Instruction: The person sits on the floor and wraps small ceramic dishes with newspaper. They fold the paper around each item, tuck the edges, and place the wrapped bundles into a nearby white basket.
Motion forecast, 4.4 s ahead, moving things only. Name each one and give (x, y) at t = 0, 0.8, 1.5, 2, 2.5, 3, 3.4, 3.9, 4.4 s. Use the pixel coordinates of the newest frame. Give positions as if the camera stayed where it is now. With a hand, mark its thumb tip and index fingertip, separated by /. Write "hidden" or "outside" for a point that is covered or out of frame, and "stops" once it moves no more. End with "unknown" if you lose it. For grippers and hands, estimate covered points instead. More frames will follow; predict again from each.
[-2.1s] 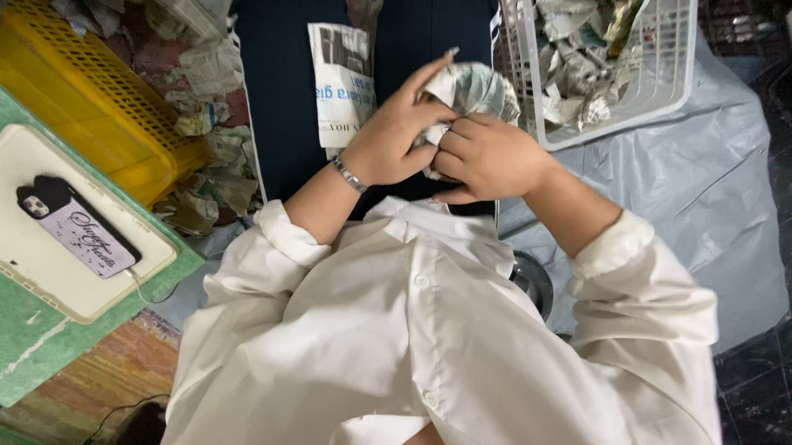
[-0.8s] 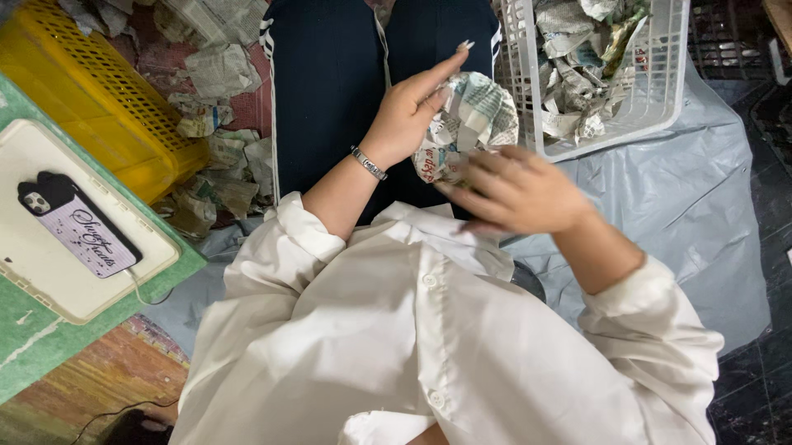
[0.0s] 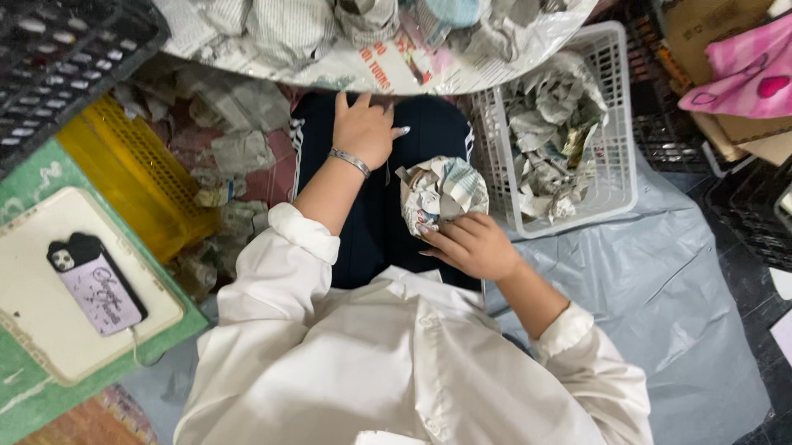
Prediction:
newspaper-wrapped dish bundle: (443, 195) (497, 126) outside outside outside outside stops
small newspaper piece with blue 'Gỡ điểm kinh tế' headline: (367, 158) (367, 158) outside outside outside outside outside outside outside
left hand: (401, 129)/(390, 107) (371, 165)/(370, 160) outside outside outside outside outside outside outside
right hand: (433, 248)/(427, 231) (504, 187)/(508, 178) outside outside outside outside outside outside outside

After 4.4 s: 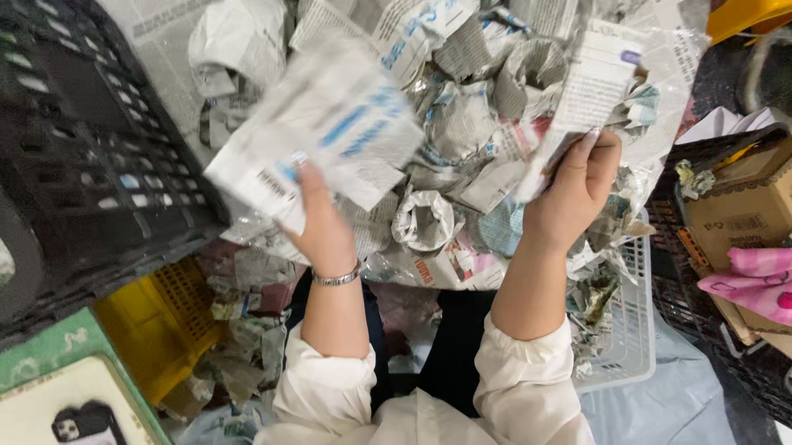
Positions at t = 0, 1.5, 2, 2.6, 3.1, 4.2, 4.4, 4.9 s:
small newspaper piece with blue 'Gỡ điểm kinh tế' headline: (303, 148) (517, 110) stops
small newspaper piece with blue headline and blue bar: (328, 121) (535, 120) stops
folded newspaper piece with photo and purple label: (584, 105) (563, 119) (564, 130) (566, 144) stops
large newspaper sheet with blue headline and blue text box: (396, 31) (410, 58) (503, 168) (689, 106) (699, 91) (694, 102) stops
small white ceramic saucer: hidden hidden hidden (380, 60) (387, 46) (395, 31) (448, 81) (462, 116)
left hand: (309, 167)/(300, 152) (335, 81)/(342, 82) (298, 156)/(295, 138) (351, 92)/(333, 72) (389, 80)/(389, 85) (385, 47)/(379, 37) (444, 96)/(442, 93) (463, 163)/(472, 138)
right hand: (582, 140)/(575, 134) (578, 129)/(596, 113) (576, 149)/(639, 84) (661, 144)/(649, 131) (658, 142)/(643, 126) (653, 141)/(642, 109) (653, 140)/(640, 108) (649, 138)/(635, 107)

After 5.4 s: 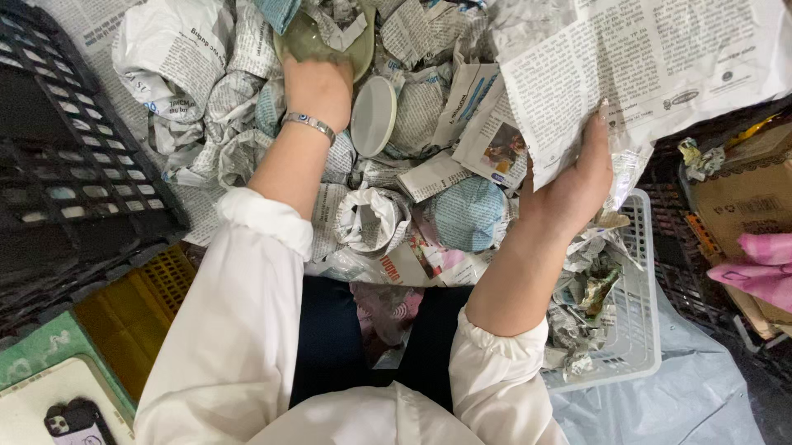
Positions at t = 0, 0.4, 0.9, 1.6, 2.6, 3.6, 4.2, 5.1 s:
large newspaper sheet with blue headline and blue text box: (631, 74) (612, 85) (562, 183) (448, 369) (461, 338) (451, 354) (445, 344) (463, 359)
green ceramic bowl with handle: (327, 37) (343, 23) (255, 236) outside outside outside outside outside
left hand: (342, 67)/(339, 67) (354, 57)/(340, 37) (261, 288)/(250, 270) (457, 440)/(463, 431) (455, 424)/(459, 414) (459, 434)/(477, 411) (491, 419)/(511, 380) (432, 428)/(440, 418)
right hand: (603, 121)/(593, 88) (609, 121)/(600, 87) (578, 246)/(571, 232) (525, 393)/(545, 370) (542, 354)/(535, 359) (507, 387)/(516, 384) (512, 403)/(531, 372) (525, 379)/(522, 362)

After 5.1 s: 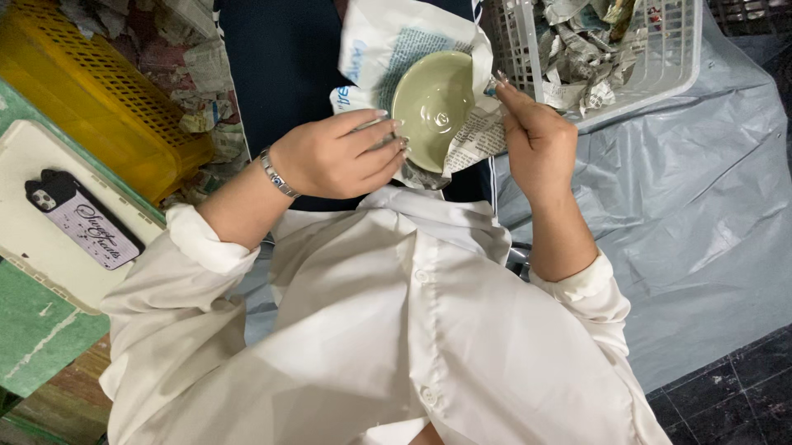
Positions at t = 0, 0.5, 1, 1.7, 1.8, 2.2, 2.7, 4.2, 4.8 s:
large newspaper sheet with blue headline and blue text box: (418, 84) (416, 84) (417, 87) (424, 87) (427, 87) (430, 95) (435, 90) (458, 117) (464, 162)
green ceramic bowl with handle: (437, 109) (439, 105) (438, 102) (439, 102) (439, 102) (443, 108) (439, 109) (455, 134) (452, 154)
left hand: (385, 164)/(394, 152) (422, 139)/(416, 135) (426, 172)/(412, 141) (439, 183)/(416, 150) (438, 179)/(419, 148) (436, 147)/(428, 134) (379, 44)/(373, 1) (441, 207)/(478, 137) (422, 185)/(447, 183)
right hand: (509, 114)/(502, 87) (509, 111)/(502, 88) (506, 109)/(503, 85) (470, 154)/(491, 90) (465, 175)/(480, 99) (475, 171)/(452, 139) (473, 162)/(440, 142) (468, 150)/(482, 131) (554, 78)/(593, 55)

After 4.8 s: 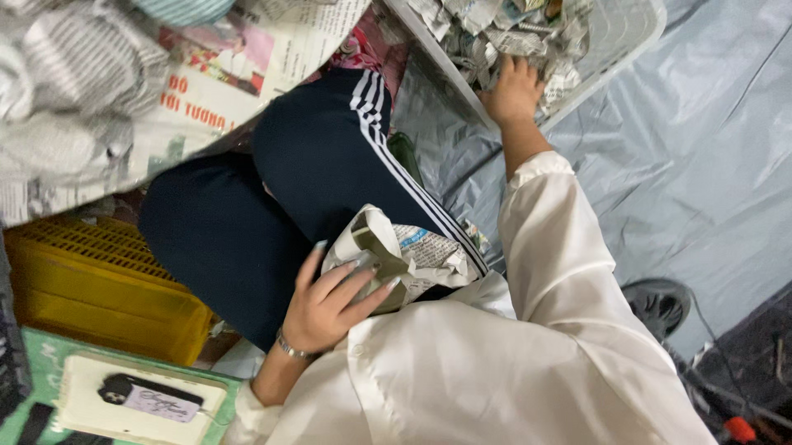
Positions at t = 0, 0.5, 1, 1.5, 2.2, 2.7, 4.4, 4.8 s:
large newspaper sheet with blue headline and blue text box: (396, 257) (399, 248) (398, 258) (400, 238) (388, 257) (387, 259) (392, 269) (381, 252)
green ceramic bowl with handle: (377, 262) (376, 253) (362, 247) (371, 254) (358, 267) (351, 268) (350, 284) (348, 270)
crumpled newspaper sheet with black-and-white photo: hidden hidden hidden hidden hidden hidden (531, 27) (499, 66)
left hand: (367, 297)/(387, 286) (354, 281)/(361, 269) (367, 303)/(377, 288) (332, 322)/(314, 289) (370, 310)/(361, 276) (361, 298)/(351, 274) (354, 297)/(344, 291) (351, 301)/(346, 278)
right hand: (479, 90)/(505, 53) (548, 72)/(551, 66) (528, 65)/(541, 46) (620, 45)/(600, 32) (485, 79)/(499, 62) (511, 67)/(507, 55) (554, 2)/(553, 4) (527, 59)/(515, 56)

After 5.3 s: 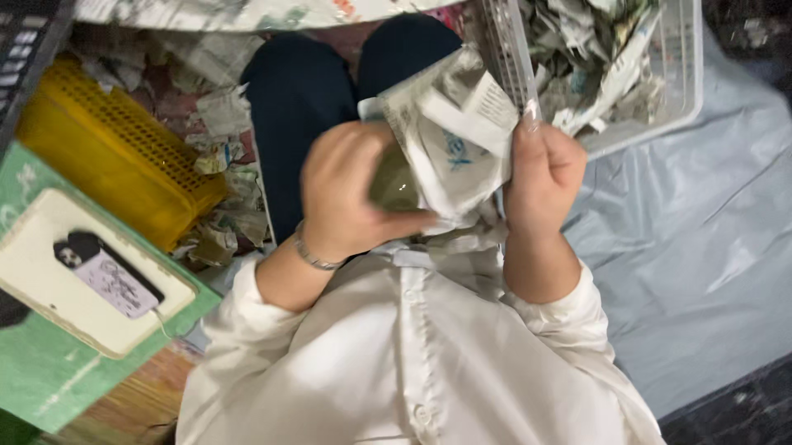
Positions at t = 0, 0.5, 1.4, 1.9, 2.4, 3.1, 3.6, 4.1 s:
crumpled newspaper sheet with black-and-white photo: (452, 133) (412, 150) (400, 205) (389, 187) (335, 162) (365, 144) (390, 137) (469, 106)
left hand: (421, 201)/(392, 151) (422, 172)/(376, 179) (331, 175)/(317, 102) (368, 271)/(382, 234) (345, 303)/(342, 275) (440, 224)/(438, 140) (447, 209)/(439, 132) (417, 189)/(429, 141)
right hand: (531, 128)/(516, 158) (446, 159)/(455, 119) (487, 143)/(472, 125) (460, 127)/(480, 81) (444, 102)/(463, 41) (459, 137)/(472, 98) (436, 144)/(460, 112) (506, 112)/(509, 93)

